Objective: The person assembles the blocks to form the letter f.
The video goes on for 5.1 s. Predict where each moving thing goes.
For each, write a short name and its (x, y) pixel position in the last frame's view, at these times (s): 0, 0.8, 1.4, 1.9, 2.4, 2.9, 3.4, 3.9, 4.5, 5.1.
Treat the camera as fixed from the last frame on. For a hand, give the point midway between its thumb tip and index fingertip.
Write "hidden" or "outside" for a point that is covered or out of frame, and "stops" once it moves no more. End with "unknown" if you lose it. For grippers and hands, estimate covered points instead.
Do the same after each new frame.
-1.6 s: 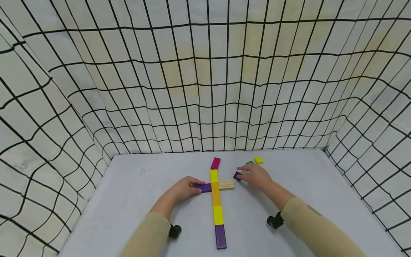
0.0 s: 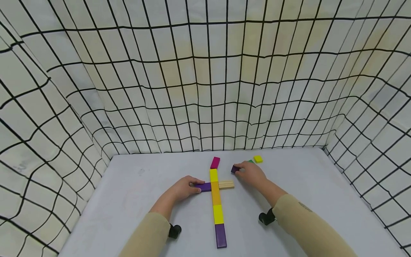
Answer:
small dark purple square block: (235, 170) (230, 162) (229, 162) (228, 159) (225, 157) stops
right hand: (227, 169) (222, 162) (222, 161) (221, 158) (218, 155) (216, 154) (215, 154) (214, 154) (219, 153) (238, 157)

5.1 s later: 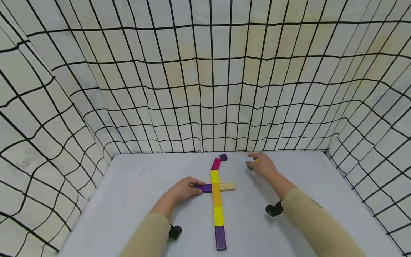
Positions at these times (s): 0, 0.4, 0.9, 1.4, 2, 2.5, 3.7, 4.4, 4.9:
small green square block: (249, 168) (249, 168) (251, 165) (247, 164) (239, 162) (235, 160) (232, 157) stops
right hand: (239, 159) (243, 163) (244, 166) (240, 165) (232, 161) (229, 158) (225, 156) (227, 156) (241, 157)

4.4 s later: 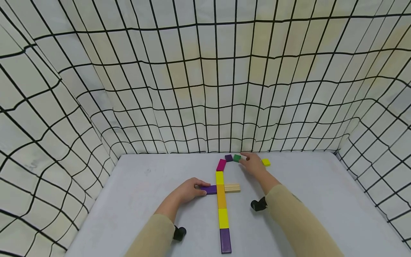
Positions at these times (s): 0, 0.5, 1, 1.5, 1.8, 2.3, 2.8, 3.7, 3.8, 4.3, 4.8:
small yellow square block: (266, 163) (266, 163) (266, 163) (265, 162) (265, 162) (265, 162) (265, 162) (257, 164) (255, 163) (246, 164) (244, 164)
right hand: (232, 156) (247, 158) (258, 158) (257, 161) (257, 161) (256, 161) (257, 162) (248, 164) (246, 164) (238, 164) (237, 163)

